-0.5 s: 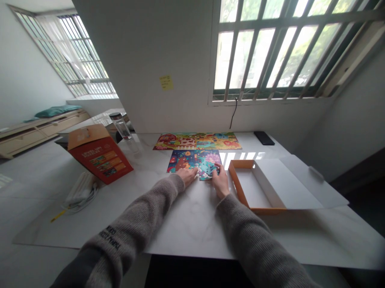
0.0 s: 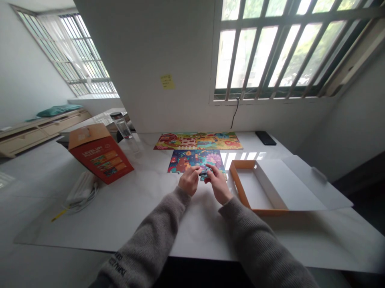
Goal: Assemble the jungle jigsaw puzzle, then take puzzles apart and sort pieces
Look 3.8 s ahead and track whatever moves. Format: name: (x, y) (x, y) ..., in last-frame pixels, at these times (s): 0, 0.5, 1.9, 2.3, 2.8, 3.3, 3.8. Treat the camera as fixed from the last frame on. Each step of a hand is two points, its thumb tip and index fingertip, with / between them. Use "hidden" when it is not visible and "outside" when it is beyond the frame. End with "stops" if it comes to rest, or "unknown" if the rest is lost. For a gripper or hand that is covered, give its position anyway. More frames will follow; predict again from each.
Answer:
stack of teal and multicolored puzzle pieces: (205, 172) (200, 171) (186, 177) (190, 178) (192, 180) (190, 178) (194, 183)
left hand: (197, 174)/(203, 171) (196, 173)/(195, 168) (186, 166)/(188, 167) (188, 167)/(195, 170) (195, 172)/(194, 172) (197, 176)/(195, 175) (196, 173)/(197, 174)
right hand: (207, 170)/(205, 165) (203, 172)/(203, 164) (202, 169)/(200, 169) (195, 183)/(192, 181) (212, 180)/(214, 174) (211, 196)/(208, 191) (214, 186)/(212, 189)

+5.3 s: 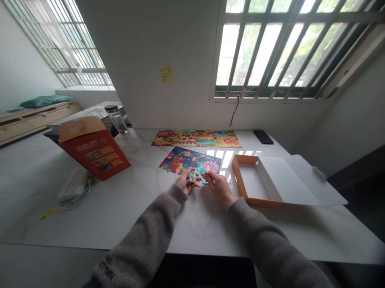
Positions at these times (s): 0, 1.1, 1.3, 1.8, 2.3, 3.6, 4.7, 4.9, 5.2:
blue jungle jigsaw puzzle: (192, 163) (192, 163) (192, 163) (192, 163) (192, 163) (187, 168) stops
stack of teal and multicolored puzzle pieces: (195, 178) (199, 184) (199, 184) (200, 185) (199, 184) (198, 182) (190, 182) (180, 174) (185, 178)
left hand: (192, 168)/(194, 170) (199, 187)/(203, 182) (200, 187)/(203, 183) (200, 188)/(203, 184) (200, 187)/(203, 183) (199, 169)/(203, 173) (191, 171)/(193, 169) (185, 178)/(186, 172) (185, 181)/(190, 175)
right hand: (205, 177)/(203, 179) (217, 185)/(209, 180) (215, 185)/(209, 180) (212, 182)/(206, 177) (214, 177)/(211, 175) (210, 179)/(209, 180) (199, 181)/(193, 177) (208, 171)/(206, 164) (199, 163)/(201, 163)

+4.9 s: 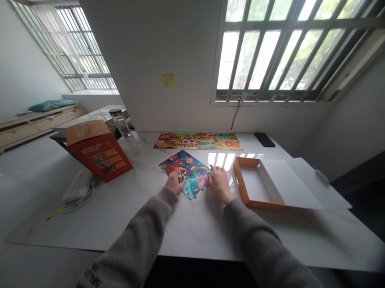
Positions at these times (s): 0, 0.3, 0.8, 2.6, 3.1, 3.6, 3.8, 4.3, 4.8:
stack of teal and multicolored puzzle pieces: (182, 176) (187, 181) (185, 180) (188, 180) (230, 161) (244, 164) stops
right hand: (209, 173)/(208, 167) (201, 166)/(203, 166) (202, 159)/(202, 165) (188, 173)/(186, 166) (227, 160)/(225, 152) (247, 165)/(243, 161) (247, 163)/(246, 157) (247, 161)/(246, 154) (205, 177)/(202, 171)

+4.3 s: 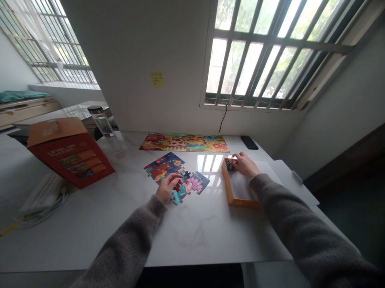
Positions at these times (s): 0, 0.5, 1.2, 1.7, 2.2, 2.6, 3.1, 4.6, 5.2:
stack of dark blue and orange puzzle pieces: hidden hidden (189, 169) (178, 177) (181, 177) (182, 177) (180, 180) (182, 181) (188, 178)
left hand: (180, 179)/(181, 178) (175, 184)/(177, 180) (176, 182)/(178, 176) (174, 187)/(172, 182) (148, 170)/(142, 165) (154, 166)/(149, 163) (175, 177)/(176, 182) (181, 179)/(177, 178) (160, 166)/(154, 164)
right hand: (233, 163)/(233, 156) (192, 179)/(190, 174) (189, 170)/(187, 165) (177, 183)/(175, 174) (180, 180)/(177, 173) (180, 181)/(176, 174) (181, 177)/(180, 170) (183, 175)/(183, 171) (186, 178)/(185, 173)

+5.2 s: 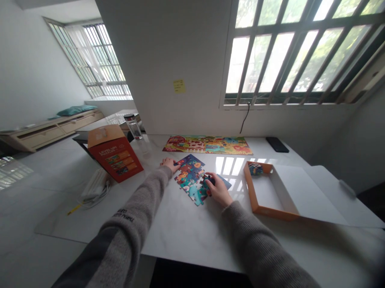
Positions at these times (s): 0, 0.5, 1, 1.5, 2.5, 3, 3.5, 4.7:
blue jungle jigsaw puzzle: (194, 178) (194, 178) (191, 177) (187, 172) (202, 182) stops
stack of dark blue and orange puzzle pieces: (208, 180) (211, 179) (205, 168) (203, 162) (204, 178) (197, 184) (206, 193) (269, 174)
left hand: (180, 167)/(175, 164) (182, 160)/(180, 162) (184, 172)/(182, 173) (176, 166)/(174, 168) (187, 174)/(187, 175) (190, 174)/(204, 180) (203, 181)/(212, 186) (212, 191)/(213, 192)
right hand: (206, 180)/(205, 174) (208, 174)/(206, 172) (201, 169)/(201, 169) (200, 160)/(201, 161) (202, 175)/(203, 173) (196, 182)/(193, 174) (208, 198)/(202, 188) (268, 169)/(269, 162)

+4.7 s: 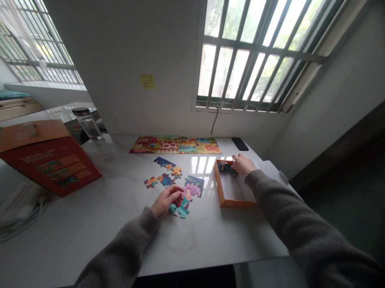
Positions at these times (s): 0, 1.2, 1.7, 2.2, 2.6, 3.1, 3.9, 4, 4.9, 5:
bunch of pink and purple puzzle pieces: (194, 186) (189, 186) (189, 187) (183, 183) (180, 183) (175, 181) (185, 180) (186, 181) (146, 179) (150, 180)
left hand: (182, 192)/(183, 193) (189, 195)/(188, 188) (189, 195)/(185, 177) (180, 176)/(178, 178) (180, 177)/(179, 177) (174, 173)/(172, 179) (184, 179)/(180, 179) (183, 178)/(180, 179) (149, 174)/(146, 174) (155, 176)/(151, 176)
right hand: (232, 165)/(233, 159) (192, 183)/(192, 173) (194, 177)/(192, 178) (193, 175)/(192, 168) (185, 179)/(186, 181) (185, 182)/(185, 177) (193, 176)/(192, 173) (196, 174)/(194, 172) (154, 220)/(161, 206) (156, 219)/(162, 207)

